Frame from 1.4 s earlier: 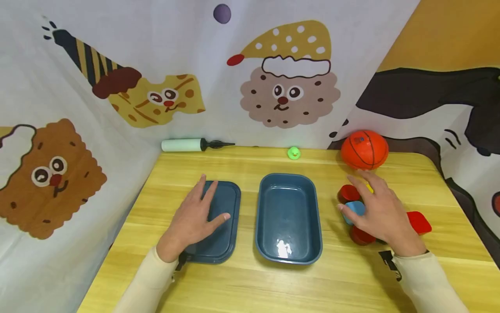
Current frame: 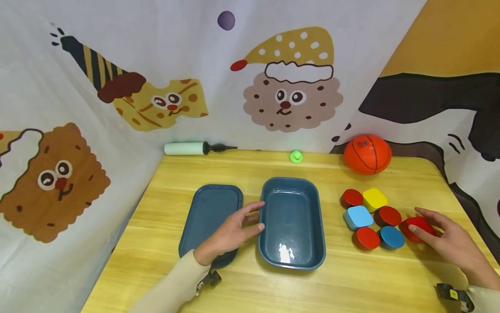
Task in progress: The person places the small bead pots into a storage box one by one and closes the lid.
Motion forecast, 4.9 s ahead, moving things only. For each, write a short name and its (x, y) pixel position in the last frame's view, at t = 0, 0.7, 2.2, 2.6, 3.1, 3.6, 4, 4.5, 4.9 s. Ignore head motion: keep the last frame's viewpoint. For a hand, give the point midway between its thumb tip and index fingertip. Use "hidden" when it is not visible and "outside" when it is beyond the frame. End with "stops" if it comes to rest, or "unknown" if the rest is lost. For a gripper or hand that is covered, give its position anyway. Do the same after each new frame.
red square bead pot: (416, 229) (419, 226) (348, 199) (317, 210) (287, 227) (275, 245) stops
right hand: (417, 215) (422, 218) (346, 199) (317, 210) (283, 228) (270, 249) (269, 246) (278, 232) (304, 212)

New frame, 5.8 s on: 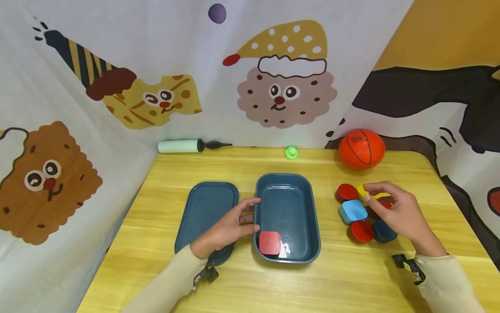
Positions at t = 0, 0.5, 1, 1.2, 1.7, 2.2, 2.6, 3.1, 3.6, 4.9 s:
yellow square bead pot: (366, 191) (366, 191) (369, 193) (370, 194) (371, 191) (373, 189) (349, 193) (317, 208) (299, 228) (293, 247)
right hand: (367, 193) (378, 190) (374, 190) (373, 191) (377, 189) (377, 188) (353, 193) (322, 207) (299, 227) (290, 237)

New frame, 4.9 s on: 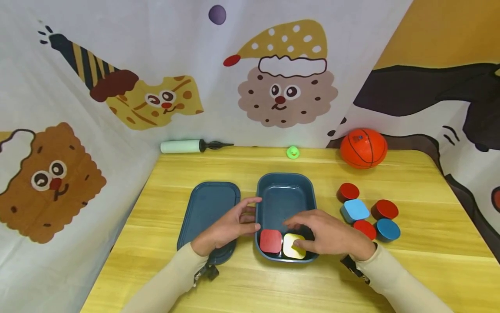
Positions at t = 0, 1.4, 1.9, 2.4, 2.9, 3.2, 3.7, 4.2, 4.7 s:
blue round bead pot: (387, 230) (387, 230) (387, 230) (387, 230) (386, 231) (389, 227) (380, 214) (349, 203) (312, 197)
right hand: (291, 237) (369, 207) (391, 216) (391, 227) (387, 232) (391, 227) (381, 212) (349, 202) (313, 200)

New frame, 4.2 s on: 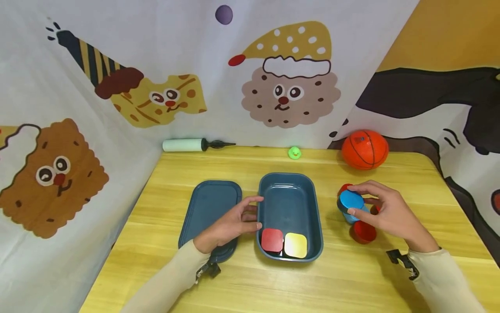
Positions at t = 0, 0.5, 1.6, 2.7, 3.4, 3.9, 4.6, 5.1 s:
blue round bead pot: (351, 203) (314, 197) (273, 219) stops
right hand: (351, 202) (315, 199) (272, 223) (295, 211) (359, 195) (380, 195) (385, 207) (384, 201)

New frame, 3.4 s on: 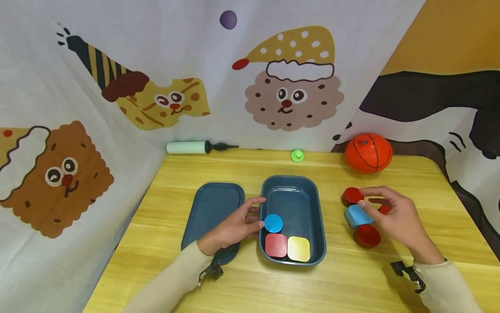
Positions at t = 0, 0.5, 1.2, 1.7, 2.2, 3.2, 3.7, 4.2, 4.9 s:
red round bead pot: (385, 210) (385, 210) (388, 215) (387, 209) (366, 196) (308, 206) (297, 216) (293, 226) (294, 228)
right hand: (363, 198) (384, 199) (389, 211) (388, 205) (367, 193) (307, 206) (295, 218) (290, 229) (295, 220)

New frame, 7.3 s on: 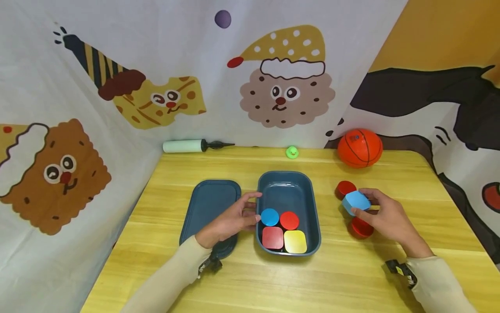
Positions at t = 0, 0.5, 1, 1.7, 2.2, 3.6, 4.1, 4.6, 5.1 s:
light blue square bead pot: (355, 203) (344, 192) (317, 186) (283, 189) (270, 198) stops
right hand: (358, 201) (346, 191) (319, 186) (284, 189) (271, 198) (294, 194) (323, 192) (350, 205) (361, 221)

